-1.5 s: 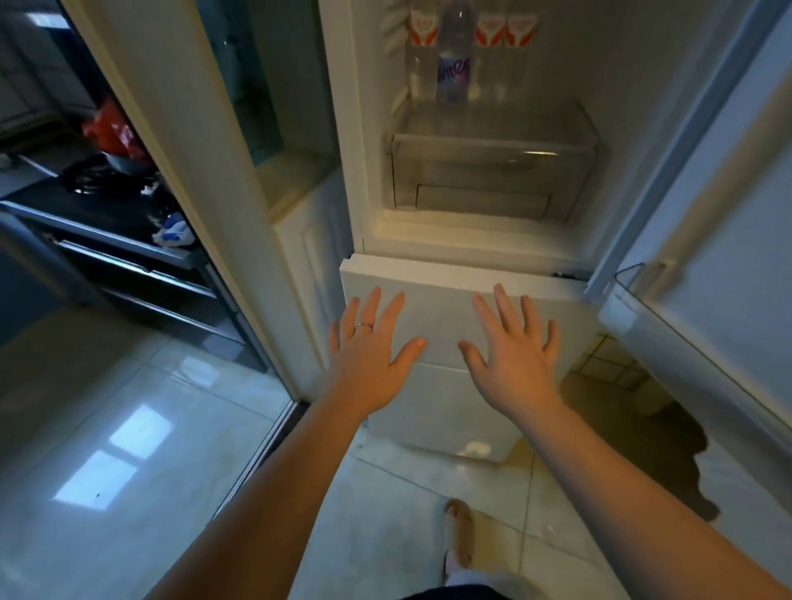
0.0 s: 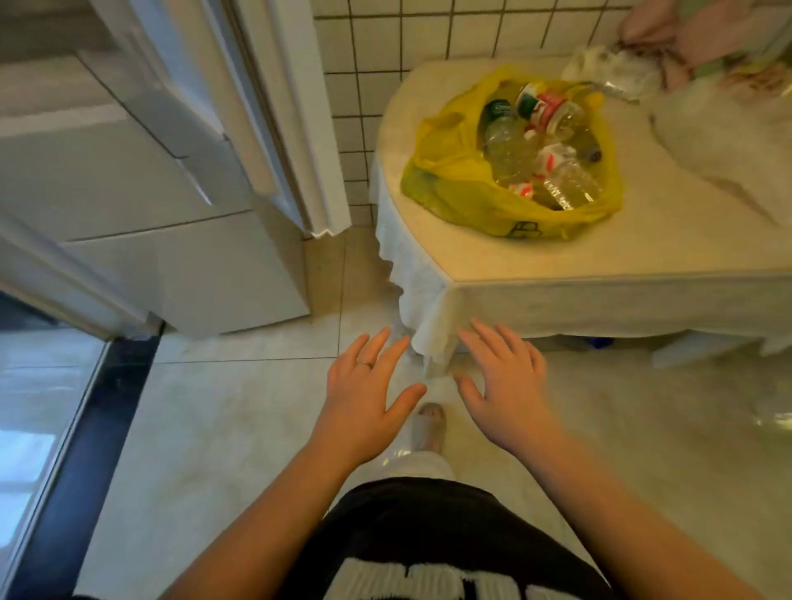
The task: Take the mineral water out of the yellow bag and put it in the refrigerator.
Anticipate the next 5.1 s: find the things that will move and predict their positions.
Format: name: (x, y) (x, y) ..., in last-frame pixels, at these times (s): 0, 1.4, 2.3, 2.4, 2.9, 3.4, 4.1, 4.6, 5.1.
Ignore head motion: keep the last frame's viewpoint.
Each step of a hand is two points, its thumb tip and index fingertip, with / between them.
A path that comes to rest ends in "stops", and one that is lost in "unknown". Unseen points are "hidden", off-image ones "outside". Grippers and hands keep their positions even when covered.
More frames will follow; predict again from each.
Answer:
green-label water bottle: (504, 136) (504, 136) (496, 124) (496, 124) (506, 145) (557, 164) (576, 352) outside outside
red-capped water bottle: (554, 115) (554, 115) (534, 112) (539, 112) (568, 122) (634, 131) (651, 286) (378, 465) outside
left hand: (421, 383)/(404, 334) (543, 137)/(516, 111) (525, 124)/(483, 94) (529, 119)/(483, 94) (529, 143)/(493, 124) (607, 169)/(565, 179) (655, 350)/(577, 333) outside/(295, 583) outside
right hand: (458, 377)/(459, 334) (583, 118)/(583, 92) (532, 121)/(549, 83) (535, 119)/(549, 88) (583, 119)/(569, 126) (677, 154)/(607, 161) (712, 303)/(606, 299) (365, 483)/(359, 487) outside

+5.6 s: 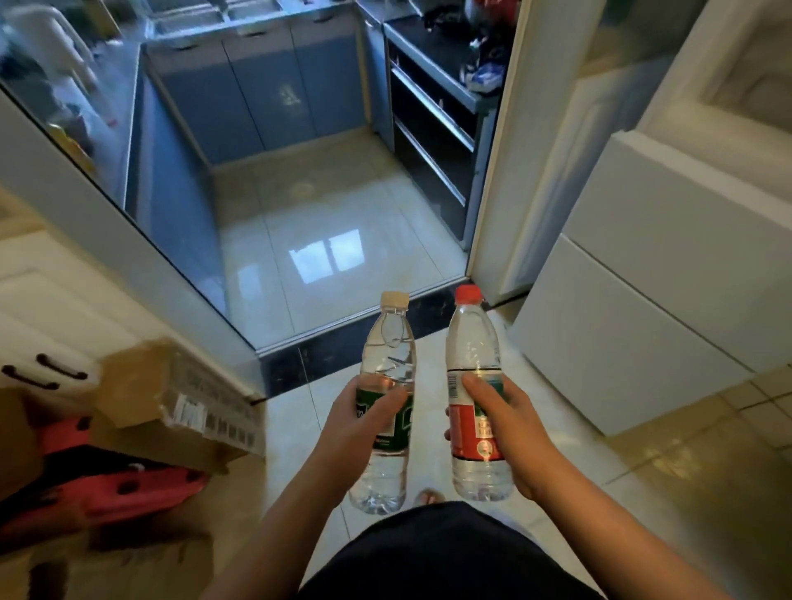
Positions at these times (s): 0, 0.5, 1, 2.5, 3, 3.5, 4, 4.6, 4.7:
green-label water bottle: (386, 403) (514, 213) (678, 91) outside outside outside outside outside outside
red-capped water bottle: (475, 393) (586, 186) (738, 66) outside outside outside outside outside outside
left hand: (405, 391)/(398, 382) (521, 225)/(516, 228) (674, 124)/(679, 126) outside outside outside outside outside outside
right hand: (466, 379)/(459, 376) (566, 238)/(559, 252) (732, 139)/(710, 164) outside outside outside outside outside outside

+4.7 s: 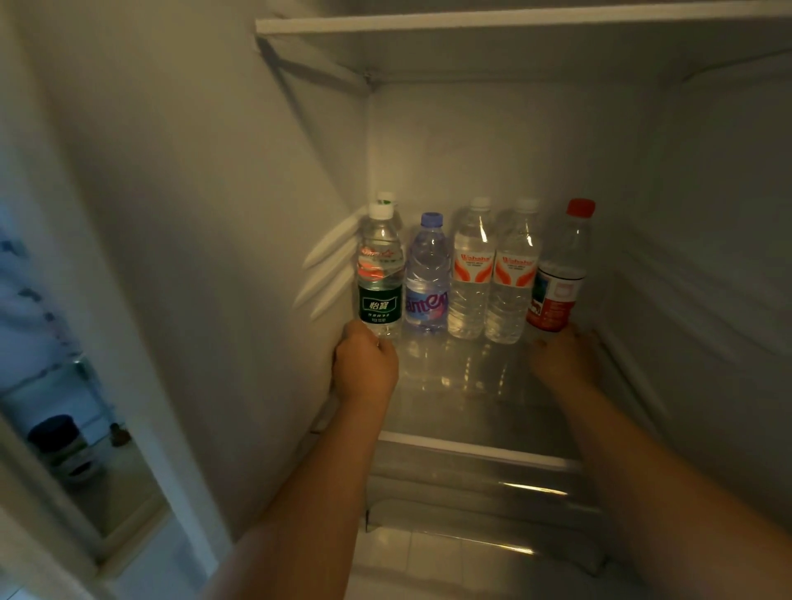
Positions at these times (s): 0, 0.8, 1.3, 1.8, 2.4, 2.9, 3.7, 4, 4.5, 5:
left hand: (381, 341)/(368, 341) (427, 515)/(405, 444) outside unknown
right hand: (536, 340)/(558, 332) (487, 494)/(505, 438) outside unknown

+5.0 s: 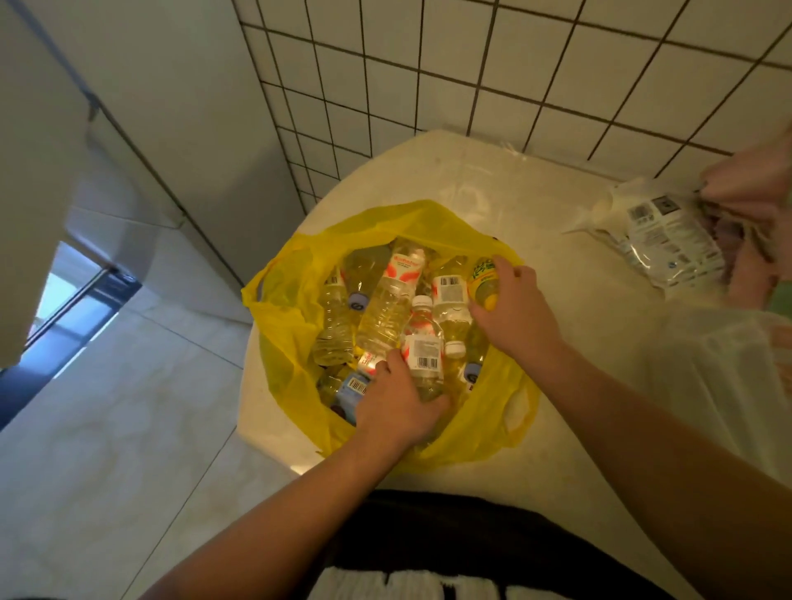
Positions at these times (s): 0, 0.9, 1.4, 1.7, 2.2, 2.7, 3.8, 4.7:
white-capped water bottle with red and white label: (423, 359) (397, 353) (253, 421) outside outside outside outside outside
yellow-label drink bottle: (484, 280) (510, 256) (359, 400) (27, 563) outside outside outside outside
left hand: (451, 393)/(402, 357) (418, 386)/(391, 331) (286, 449)/(249, 367) (48, 579)/outside outside outside outside outside
right hand: (470, 301)/(495, 258) (529, 236)/(546, 212) (373, 322)/(383, 317) (69, 457)/(56, 465) outside outside outside outside

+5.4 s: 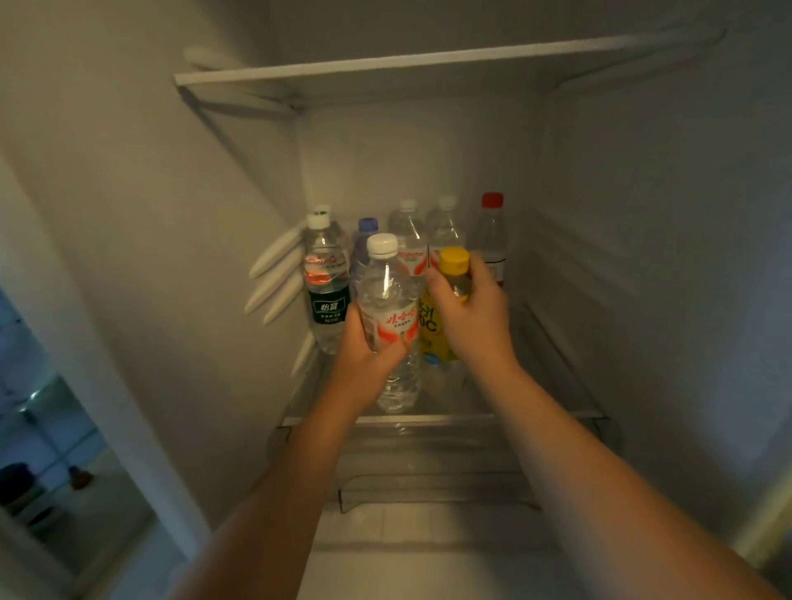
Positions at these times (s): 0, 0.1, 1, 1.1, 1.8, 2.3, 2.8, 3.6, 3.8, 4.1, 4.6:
white-capped water bottle with red and white label: (390, 322) (390, 321) (371, 281) (369, 279) (367, 282) (367, 282) (367, 282) hidden hidden hidden hidden
yellow-label drink bottle: (443, 315) (442, 311) (414, 283) (411, 280) (410, 281) (410, 281) (410, 281) hidden hidden hidden hidden
left hand: (414, 340)/(383, 290) (414, 356)/(382, 305) (373, 339)/(365, 350) (368, 336)/(365, 356) (379, 358)/(373, 361) (374, 487)/(352, 430) outside unknown
right hand: (428, 269)/(436, 262) (427, 293)/(442, 272) (416, 343)/(437, 323) (417, 340)/(434, 324) (408, 374)/(421, 344) (418, 503)/(428, 428) outside unknown

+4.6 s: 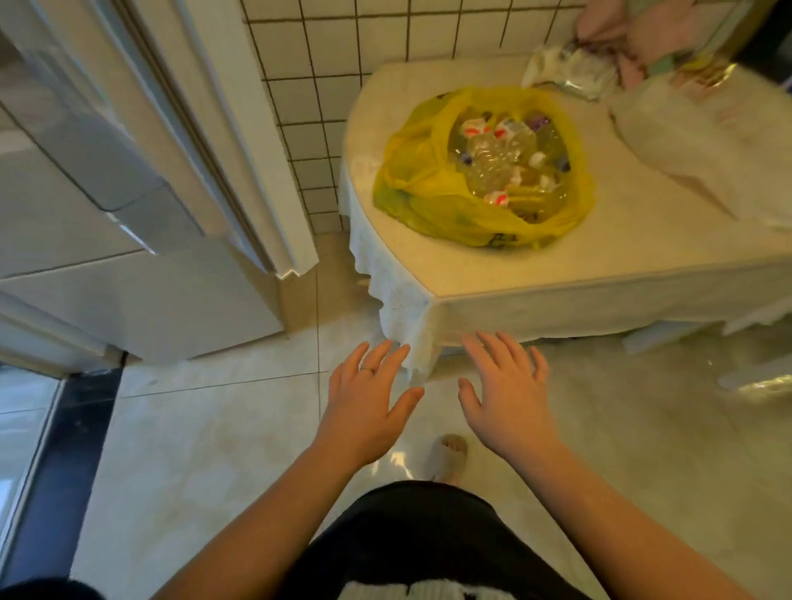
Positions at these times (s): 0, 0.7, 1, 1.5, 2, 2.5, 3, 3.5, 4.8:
white-capped water bottle with red and white label: (484, 151) (484, 151) (484, 151) (484, 151) (484, 151) (484, 149) (493, 153) (523, 144) (411, 385)
blue-capped water bottle with purple label: (551, 142) (551, 142) (551, 142) (551, 142) (551, 142) (552, 138) (557, 134) (586, 114) (515, 293)
left hand: (418, 384)/(404, 341) (543, 220)/(519, 205) (555, 190)/(532, 173) (543, 160)/(521, 135) (529, 170)/(509, 137) (521, 160)/(496, 133) (530, 148)/(477, 132) (558, 141)/(537, 146) (478, 377)/(419, 365)
right hand: (464, 385)/(466, 340) (577, 238)/(584, 205) (581, 200)/(585, 164) (574, 166)/(554, 151) (587, 164)/(582, 163) (555, 149)/(563, 148) (552, 142)/(553, 152) (608, 121)/(600, 128) (499, 272)/(508, 261)

